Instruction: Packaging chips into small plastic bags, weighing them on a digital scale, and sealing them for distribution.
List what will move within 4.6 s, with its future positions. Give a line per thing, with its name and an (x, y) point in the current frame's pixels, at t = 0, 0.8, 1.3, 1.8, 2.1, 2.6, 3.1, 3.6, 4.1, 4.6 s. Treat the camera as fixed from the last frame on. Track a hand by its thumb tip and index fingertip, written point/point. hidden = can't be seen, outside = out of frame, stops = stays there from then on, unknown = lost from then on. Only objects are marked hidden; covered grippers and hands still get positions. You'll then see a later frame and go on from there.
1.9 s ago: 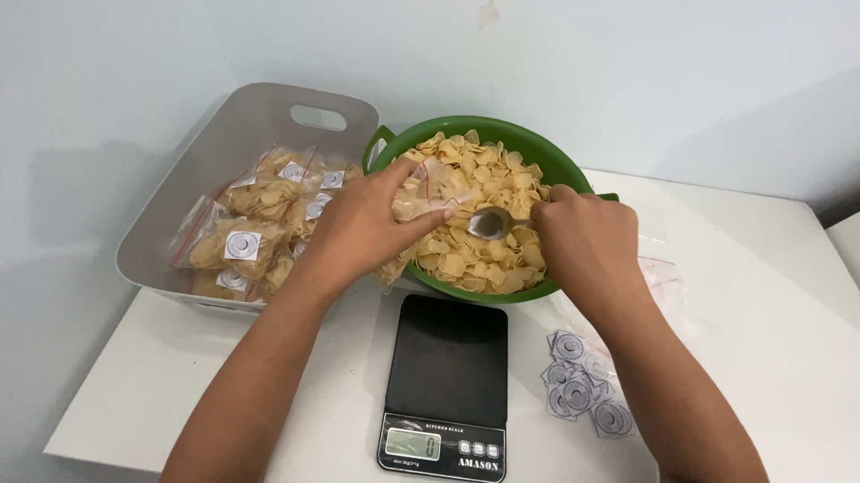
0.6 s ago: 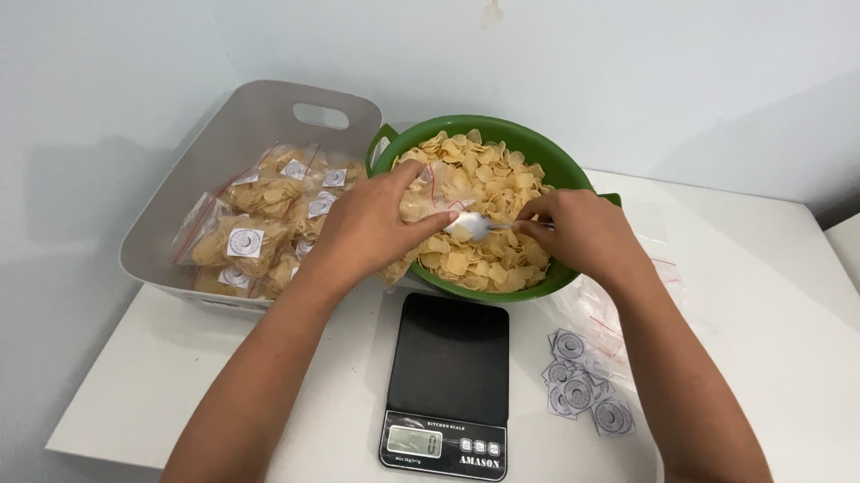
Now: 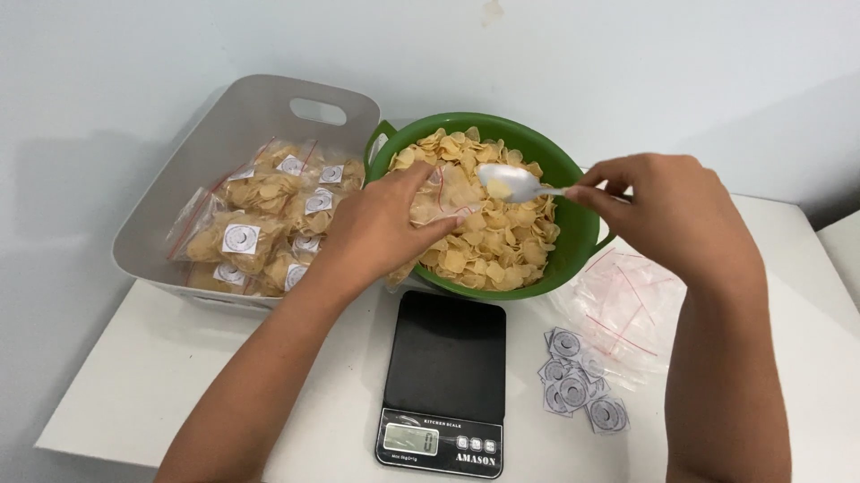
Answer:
clear zip bag of chips: (433, 207) (430, 227) (441, 212) (440, 217) (439, 222) (443, 220) (445, 228) (443, 224) (441, 213) (442, 212)
metal spoon: (540, 189) (494, 218) (533, 195) (520, 210) (510, 208) (520, 200) (510, 217) (504, 208) (483, 178) (505, 234)
left hand: (460, 220)/(434, 170) (470, 241)/(439, 197) (463, 237)/(450, 162) (471, 240)/(462, 158) (464, 246)/(466, 163) (468, 250)/(460, 183) (475, 252)/(461, 181) (475, 253)/(461, 166) (479, 225)/(459, 152) (476, 239)/(456, 137)
right hand: (572, 191)/(581, 207) (520, 217)/(526, 229) (559, 192)/(570, 213) (554, 205)/(558, 215) (548, 207)/(545, 204) (560, 202)/(554, 201) (543, 208)/(542, 206) (543, 209)/(533, 208) (513, 174)/(521, 180) (535, 248)/(523, 234)

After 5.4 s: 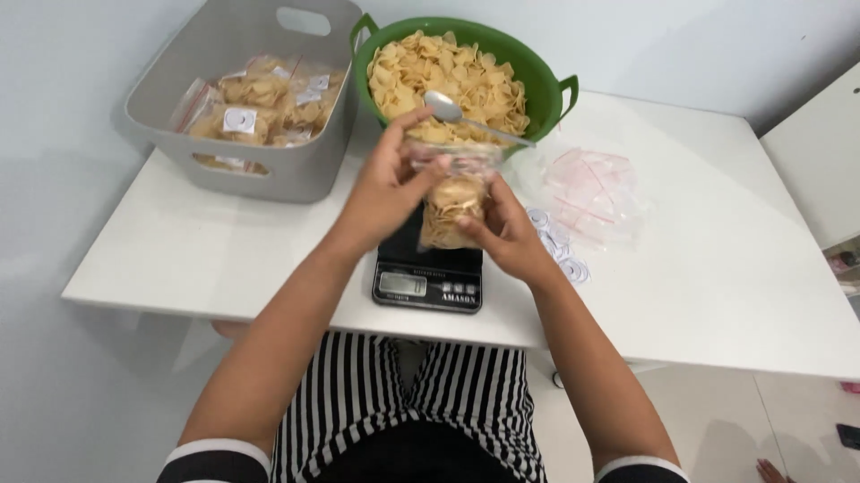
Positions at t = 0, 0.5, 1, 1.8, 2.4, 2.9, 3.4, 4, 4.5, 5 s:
clear zip bag of chips: (453, 199) (438, 228) (434, 224) (434, 224) (434, 224) (437, 222) (424, 160) (472, 24) (444, 41) (455, 46)
left hand: (451, 169)/(432, 111) (400, 216)/(398, 208) (373, 202)/(372, 206) (367, 204)/(373, 210) (371, 207)/(376, 215) (393, 222)/(388, 226) (428, 112)/(424, 121) (494, 80)/(490, 17) (464, 34)/(465, 30) (468, 37)/(461, 51)
right hand: (454, 220)/(462, 161) (460, 202)/(468, 196) (486, 191)/(488, 189) (503, 191)/(500, 187) (500, 191)/(497, 188) (484, 197)/(480, 193) (458, 138)/(457, 121) outside (467, 47)/(454, 68) (455, 42)/(454, 45)

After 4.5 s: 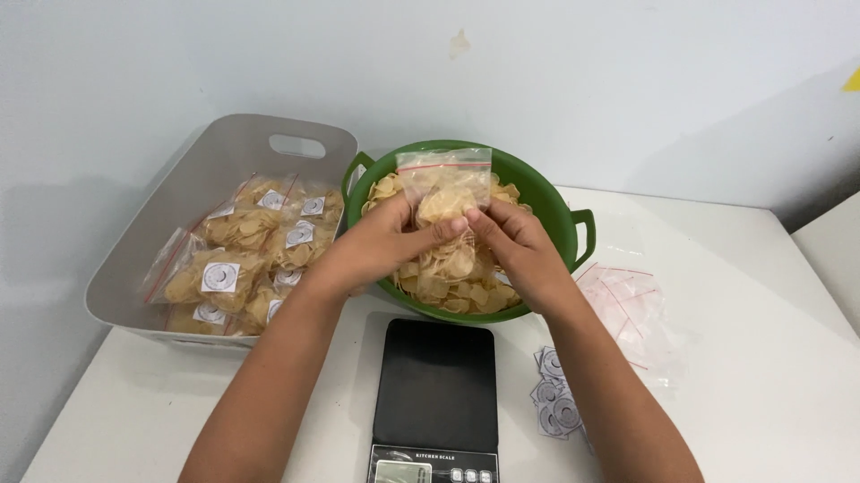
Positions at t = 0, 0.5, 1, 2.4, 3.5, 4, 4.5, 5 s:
clear zip bag of chips: (445, 212) (457, 218) (459, 214) (462, 235) (469, 240) (471, 244) (466, 241) (461, 244)
square paper logo label: hidden hidden hidden (557, 356) (491, 180) (483, 225) (482, 242) (463, 261)
left hand: (468, 221)/(468, 195) (472, 215)/(464, 216) (470, 228)/(453, 189) (490, 248)/(478, 206) (476, 230)/(458, 184) (485, 239)/(471, 194) (461, 220)/(475, 201) (451, 209)/(469, 204)
right hand: (471, 212)/(457, 229) (457, 212)/(456, 207) (461, 207)/(468, 206) (559, 363)/(557, 348) (498, 174)/(489, 177) (500, 211)/(485, 226) (492, 226)/(483, 234) (475, 253)/(471, 251)

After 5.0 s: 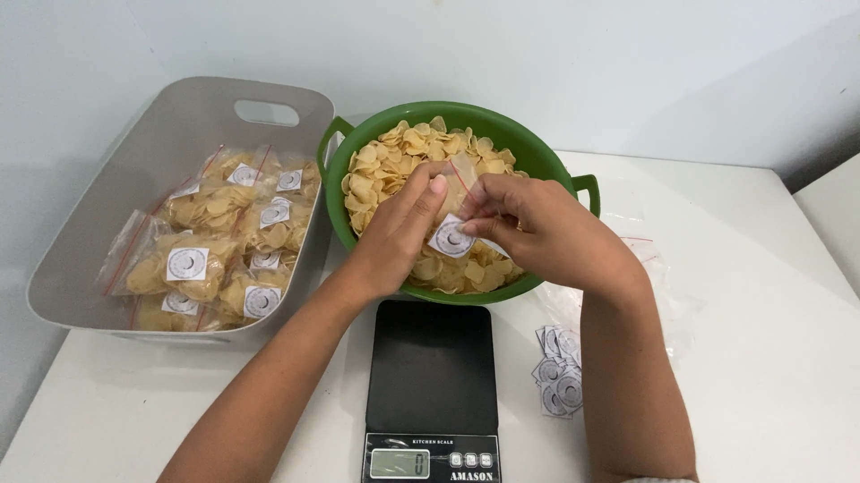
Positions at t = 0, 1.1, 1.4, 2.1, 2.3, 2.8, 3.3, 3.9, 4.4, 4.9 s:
clear zip bag of chips: (450, 219) (433, 207) (440, 218) (451, 217) (441, 218) stops
square paper logo label: (453, 237) (436, 221) (443, 229) (456, 223) (441, 228) (444, 213) (447, 221) (453, 224) stops
left hand: (438, 180)/(458, 173) (443, 168)/(447, 161) (457, 190)/(452, 178) (451, 173)/(452, 165) (446, 172)/(444, 162) (434, 162)/(430, 162) (405, 152)/(417, 160) (421, 160)/(425, 157) (423, 165)/(431, 163) (424, 169)/(426, 167)
right hand: (466, 228)/(462, 226) (435, 183)/(417, 163) (427, 200)/(414, 171) (452, 181)/(447, 167) (437, 194)/(428, 169) (453, 168)/(439, 170) (467, 154)/(457, 172) (457, 158)/(452, 172) (463, 158)/(459, 173) (478, 155)/(477, 170)

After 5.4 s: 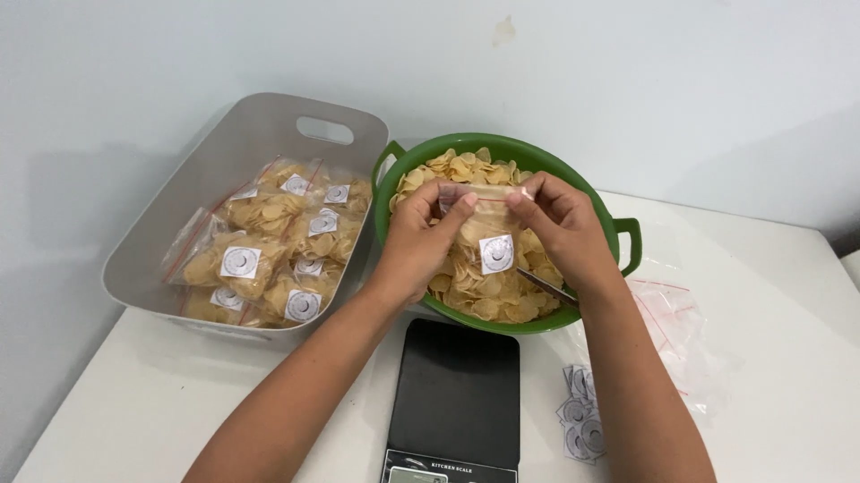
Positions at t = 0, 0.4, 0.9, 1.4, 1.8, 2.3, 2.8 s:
left hand: (478, 197)/(480, 197) (482, 200)/(483, 198) (474, 194)/(475, 196) (483, 198)/(483, 197) (472, 193)/(471, 199) (500, 211)/(487, 211) (495, 212)/(492, 195)
right hand: (507, 195)/(512, 207) (504, 201)/(502, 203) (493, 209)/(498, 208) (490, 209)/(493, 203) (509, 199)/(506, 179) (498, 212)/(513, 155) (521, 195)/(544, 140)

